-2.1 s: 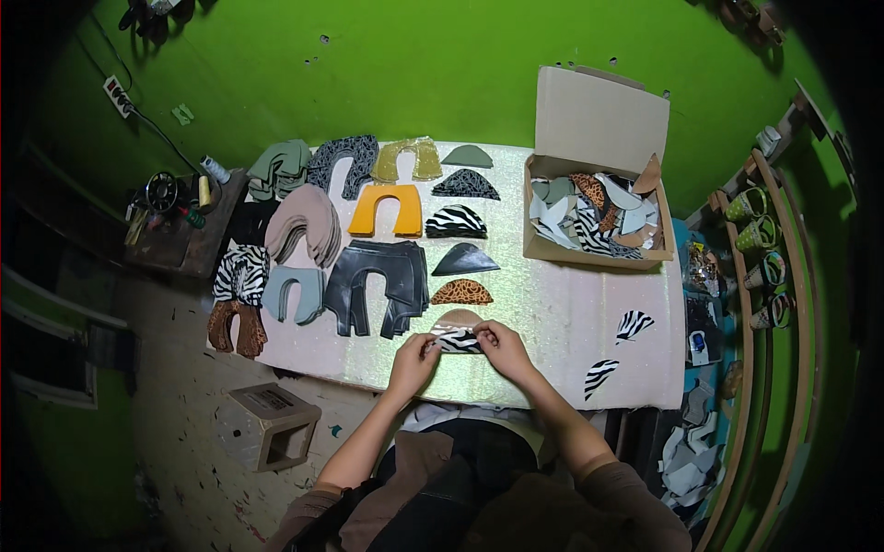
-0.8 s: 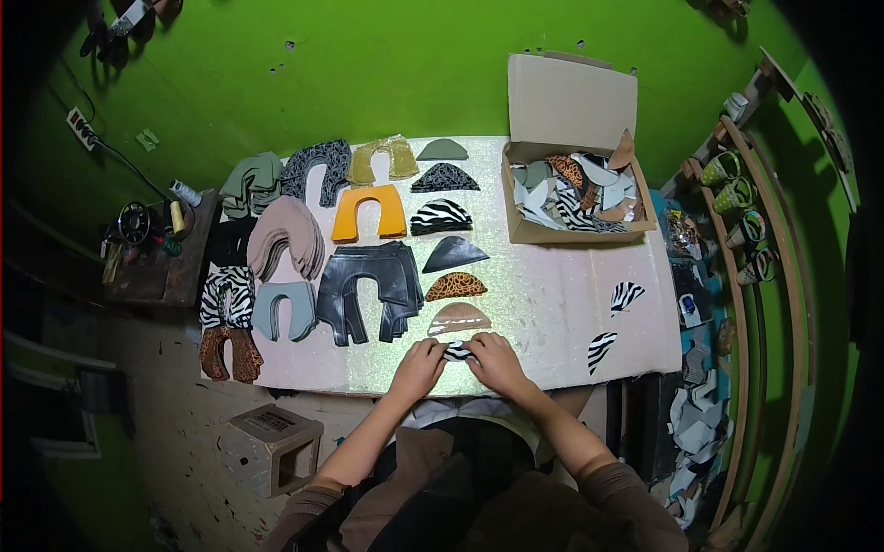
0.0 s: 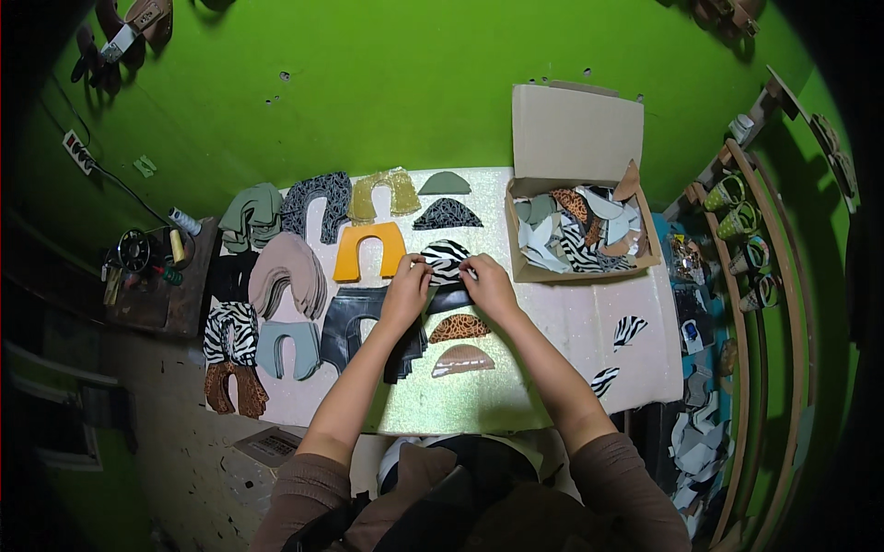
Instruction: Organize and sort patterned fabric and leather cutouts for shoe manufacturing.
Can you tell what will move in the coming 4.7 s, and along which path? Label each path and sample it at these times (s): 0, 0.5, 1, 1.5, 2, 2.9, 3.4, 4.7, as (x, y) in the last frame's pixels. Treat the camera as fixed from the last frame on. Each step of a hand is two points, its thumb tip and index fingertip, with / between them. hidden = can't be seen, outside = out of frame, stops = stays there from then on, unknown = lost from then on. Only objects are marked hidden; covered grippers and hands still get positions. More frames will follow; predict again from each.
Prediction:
left hand: (429, 276)/(427, 272) (429, 257)/(426, 251) (443, 280)/(433, 240) (440, 278)/(433, 244) (438, 279)/(435, 243) (440, 280)/(435, 237) (440, 291)/(432, 255) (585, 392)/(578, 376)
right hand: (463, 275)/(465, 270) (456, 259)/(457, 250) (454, 276)/(448, 236) (454, 276)/(446, 240) (458, 276)/(449, 243) (452, 274)/(456, 228) (449, 283)/(450, 255) (597, 374)/(589, 366)

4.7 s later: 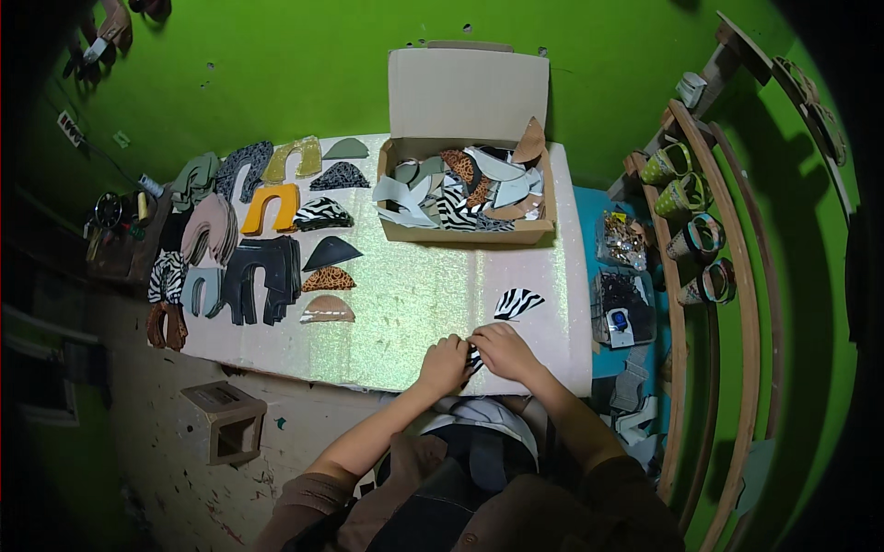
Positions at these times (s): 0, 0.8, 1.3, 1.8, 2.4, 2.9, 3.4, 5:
zebra-print half-moon cutout: (474, 359) (471, 330) (457, 314) (446, 310) hidden hidden hidden hidden
zebra-print half-moon cutout: (518, 302) (518, 302) (507, 313) (466, 303) (388, 294) (333, 270) (318, 219) (329, 217)
left hand: (470, 368)/(462, 349) (454, 331)/(449, 323) (436, 315)/(441, 306) (426, 309)/(438, 303) (369, 301)/(383, 296) (318, 277)/(330, 269) (310, 236)/(308, 216) (328, 238)/(326, 207)
right hand: (481, 350)/(471, 340) (481, 325)/(479, 315) (522, 299)/(512, 291) (477, 290)/(474, 286) (399, 278)/(399, 274) (351, 270)/(352, 261) (340, 222)/(344, 207) (345, 238)/(338, 206)

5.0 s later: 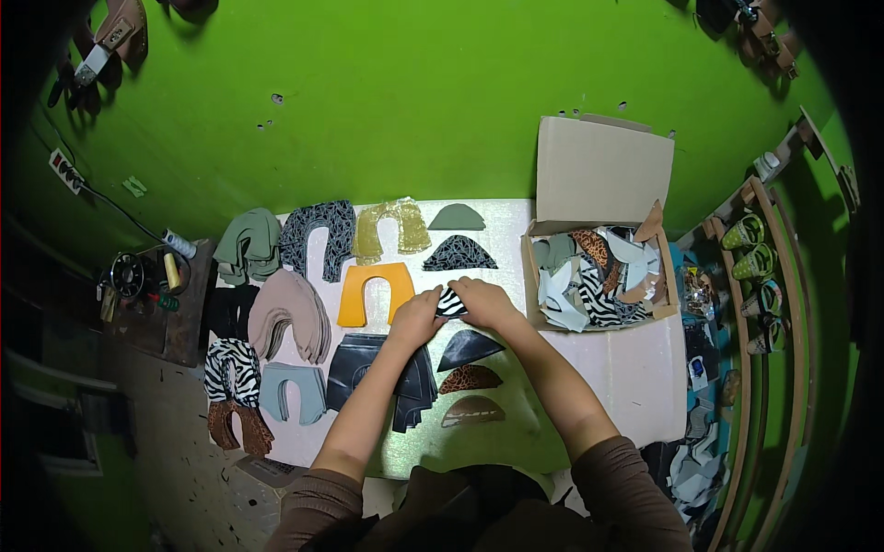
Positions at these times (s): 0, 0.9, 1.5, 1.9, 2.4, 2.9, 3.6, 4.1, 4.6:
bunch of mixed fabric cutouts: (601, 272) (601, 272) (601, 272) (601, 272) (601, 272) (600, 267) (589, 279) (634, 267) (615, 369)
left hand: (445, 322)/(438, 287) (445, 345)/(436, 301) (515, 345)/(512, 318) (580, 323)/(576, 299) (581, 285)/(567, 265) (586, 262)/(549, 243) (577, 282)/(554, 268) (608, 268)/(594, 241) (575, 395)/(584, 386)
right hand: (463, 320)/(451, 284) (462, 333)/(464, 295) (526, 352)/(520, 327) (597, 328)/(592, 305) (609, 306)/(614, 262) (601, 266)/(609, 237) (588, 294)/(585, 259) (620, 275)/(625, 243) (605, 391)/(606, 388)

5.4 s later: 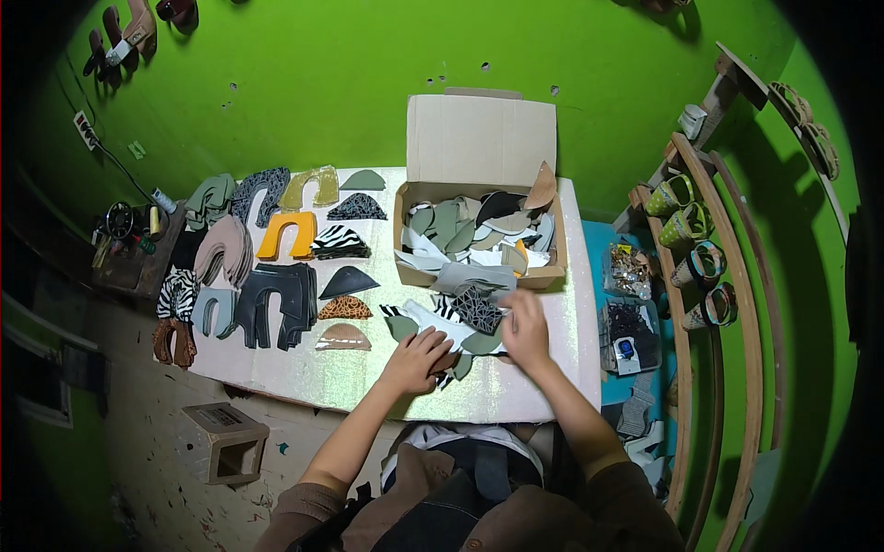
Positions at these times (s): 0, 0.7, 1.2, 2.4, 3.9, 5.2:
zebra-print U-shaped cutout: hidden (447, 307) (463, 309) (465, 304) (432, 314) (418, 300)
left hand: (433, 376)/(452, 339) (453, 328)/(453, 327) (443, 295)/(441, 292) (443, 301)/(447, 292) (406, 286)/(424, 285) (385, 294)/(389, 288)
right hand: (504, 318)/(503, 304) (476, 347)/(477, 333) (460, 343)/(463, 310) (480, 295)/(471, 261) (469, 292)/(464, 273) (438, 296)/(432, 281)

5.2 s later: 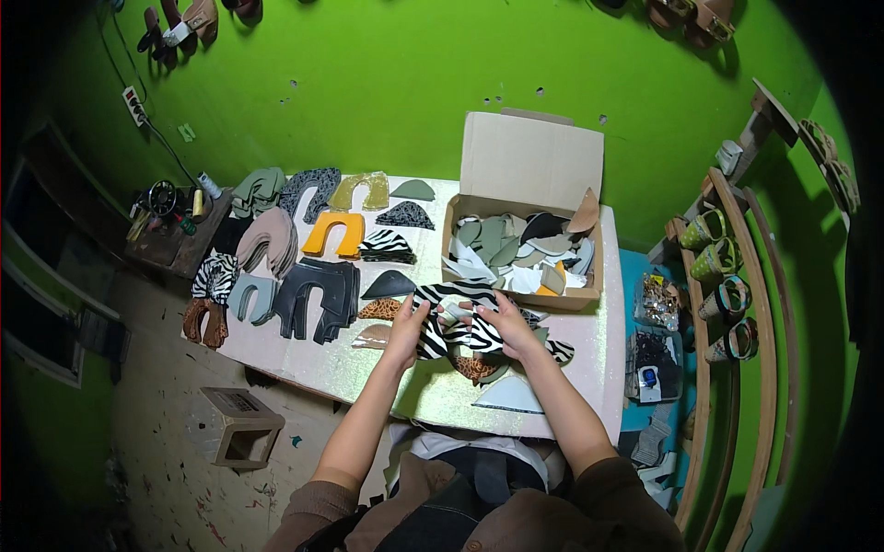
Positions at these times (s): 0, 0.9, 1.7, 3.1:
zebra-print U-shaped cutout: (457, 309) (332, 310) (264, 298) (236, 271)
left hand: (427, 299)/(432, 294) (308, 328)/(313, 322) (246, 320)/(250, 312) (230, 297)/(218, 264)
right hand: (477, 307)/(473, 292) (353, 325)/(353, 315) (284, 326)/(285, 318) (235, 296)/(249, 268)

